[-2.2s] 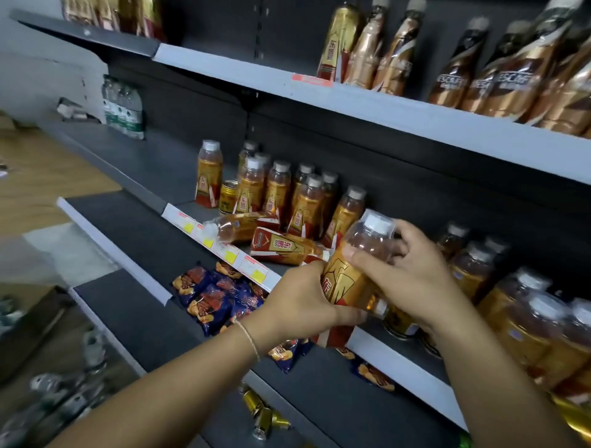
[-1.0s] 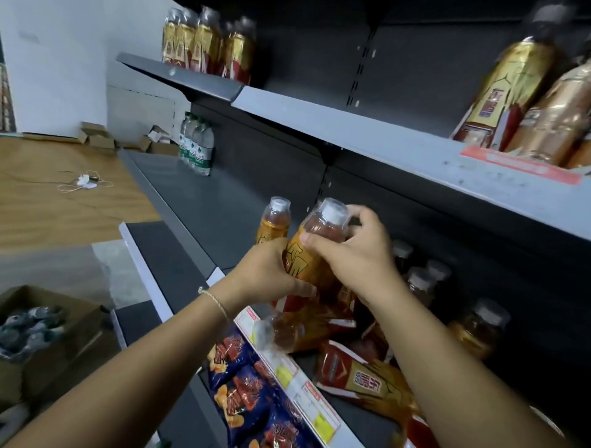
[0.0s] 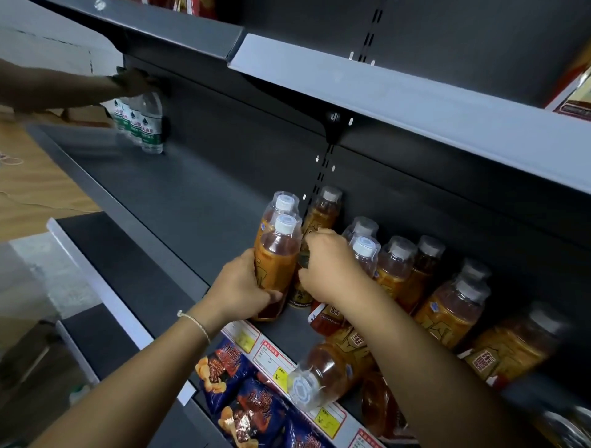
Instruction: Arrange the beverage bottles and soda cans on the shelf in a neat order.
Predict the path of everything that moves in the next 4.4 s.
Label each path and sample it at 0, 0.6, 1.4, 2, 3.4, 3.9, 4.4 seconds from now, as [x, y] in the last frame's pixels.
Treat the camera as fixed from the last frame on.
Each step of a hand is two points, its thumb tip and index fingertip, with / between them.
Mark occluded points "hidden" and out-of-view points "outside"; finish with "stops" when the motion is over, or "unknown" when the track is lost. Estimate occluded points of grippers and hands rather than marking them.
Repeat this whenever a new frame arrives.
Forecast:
gold Red Bull can: hidden [306, 258] [307, 255] [365, 234] hidden hidden hidden
left hand: [283, 293]/[267, 261] [286, 321]/[287, 326] [304, 305]/[315, 290] [375, 269]/[329, 241] unknown
right hand: [306, 270]/[304, 255] [312, 287]/[308, 264] [309, 262]/[306, 228] [372, 205]/[395, 178] unknown

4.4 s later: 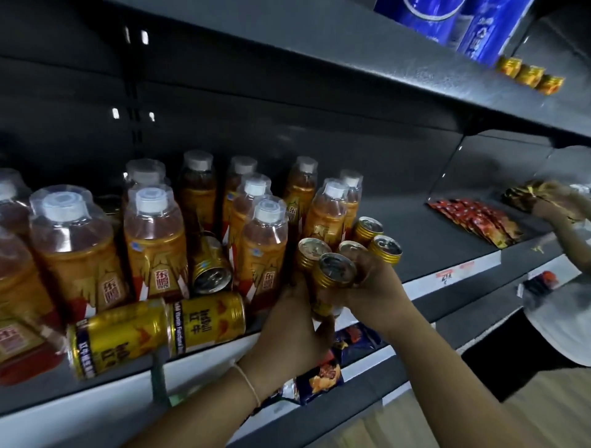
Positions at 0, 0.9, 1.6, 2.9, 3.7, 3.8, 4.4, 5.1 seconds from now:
gold Red Bull can: [331, 284] [311, 282] [311, 294] hidden hidden hidden hidden hidden
gold and red energy drink bottle: [262, 254] [262, 254] [270, 258] outside hidden hidden hidden hidden
left hand: [333, 310]/[323, 276] [306, 297]/[287, 302] [274, 286]/[244, 285] outside unknown
right hand: [320, 296]/[327, 267] [299, 287]/[302, 263] [251, 253]/[255, 210] unknown

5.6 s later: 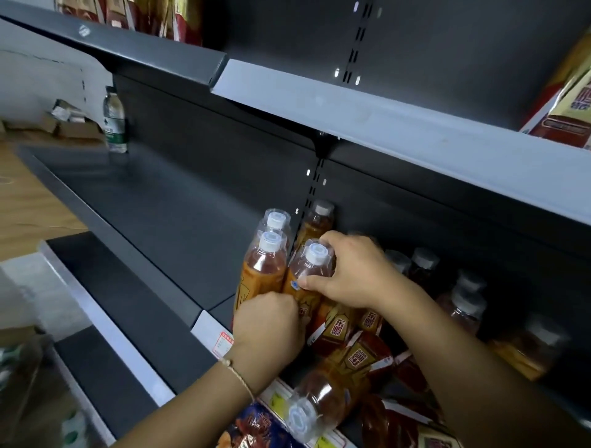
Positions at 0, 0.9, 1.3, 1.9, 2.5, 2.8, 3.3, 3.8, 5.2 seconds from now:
gold Red Bull can: hidden hidden hidden hidden [305, 201] [320, 181] [418, 240] hidden hidden
left hand: [308, 306]/[282, 320] [257, 173]/[284, 198] [259, 192]/[293, 231] [258, 196]/[289, 234] [263, 173]/[277, 199] [315, 204]/[312, 180] [387, 265]/[382, 213] outside unknown
right hand: [294, 283]/[316, 252] [303, 240]/[299, 231] [320, 243]/[326, 249] [310, 249]/[314, 249] [315, 192]/[326, 182] [345, 174]/[352, 170] [429, 216]/[432, 224] unknown

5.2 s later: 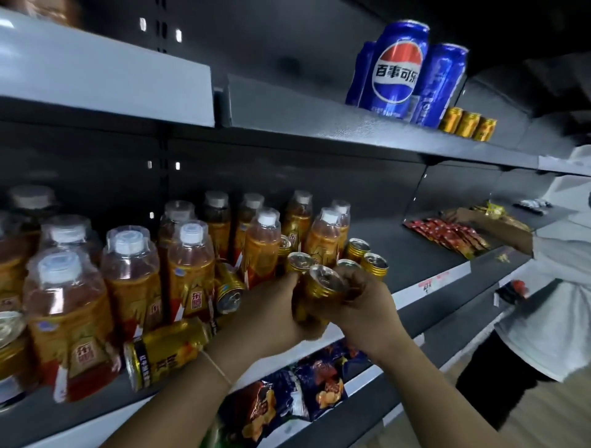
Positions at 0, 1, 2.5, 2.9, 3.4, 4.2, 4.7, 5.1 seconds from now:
gold Red Bull can: [320, 293] [299, 292] hidden [314, 304] hidden hidden hidden hidden
gold and red energy drink bottle: [323, 240] [323, 240] [337, 223] [329, 211] [134, 313] hidden hidden hidden
left hand: [330, 326]/[318, 275] [246, 306]/[259, 289] [337, 258]/[314, 226] [338, 248]/[318, 207] [173, 367]/[121, 295] unknown
right hand: [308, 308]/[317, 288] [275, 305]/[267, 266] [333, 218]/[342, 202] [336, 213]/[349, 165] [110, 340]/[134, 203] unknown

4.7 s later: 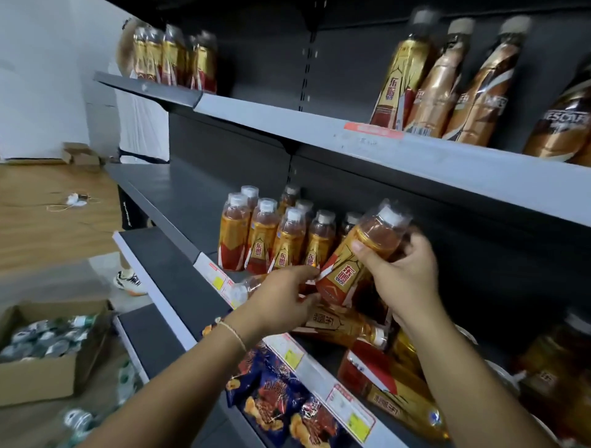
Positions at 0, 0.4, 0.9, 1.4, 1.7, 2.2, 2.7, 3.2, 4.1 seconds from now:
gold and red energy drink bottle: [361, 256] [342, 259] [337, 259] [341, 260] [339, 261] [328, 270] [330, 271] [323, 260] [329, 239]
gold and red energy drink bottle: [254, 288] [250, 284] hidden hidden hidden [288, 282] [257, 284] [275, 277] [275, 277]
left hand: [319, 292]/[323, 270] [298, 279]/[319, 260] [296, 285]/[312, 275] [292, 289]/[307, 273] [292, 291]/[302, 279] [275, 294]/[298, 277] [276, 289]/[298, 277] [286, 253]/[297, 252] [265, 175]/[271, 180]
right hand: [351, 243]/[380, 227] [330, 250]/[361, 231] [324, 244]/[353, 227] [326, 245]/[356, 232] [327, 243]/[358, 231] [315, 259]/[351, 239] [318, 267]/[355, 245] [313, 241]/[328, 220] [283, 199]/[293, 194]

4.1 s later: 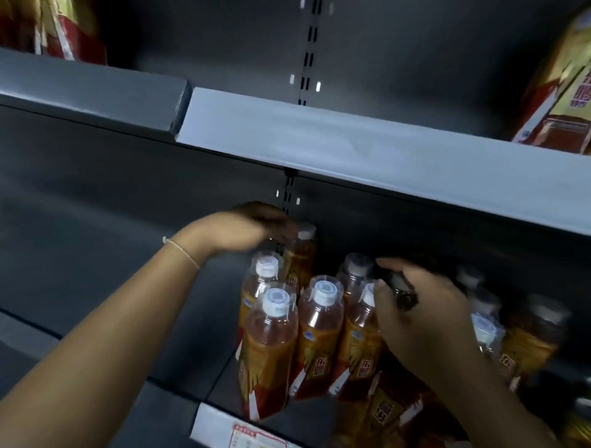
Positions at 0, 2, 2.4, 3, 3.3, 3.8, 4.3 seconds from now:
gold and red energy drink bottle: [354, 280] [354, 280] [354, 280] [354, 280] [345, 277] [301, 274] [304, 276]
right hand: [376, 285]/[375, 267] [365, 292]/[365, 263] [370, 297]/[370, 264] [352, 302]/[348, 267] [357, 304]/[349, 285] [359, 305]/[358, 287] [355, 317]/[365, 277]

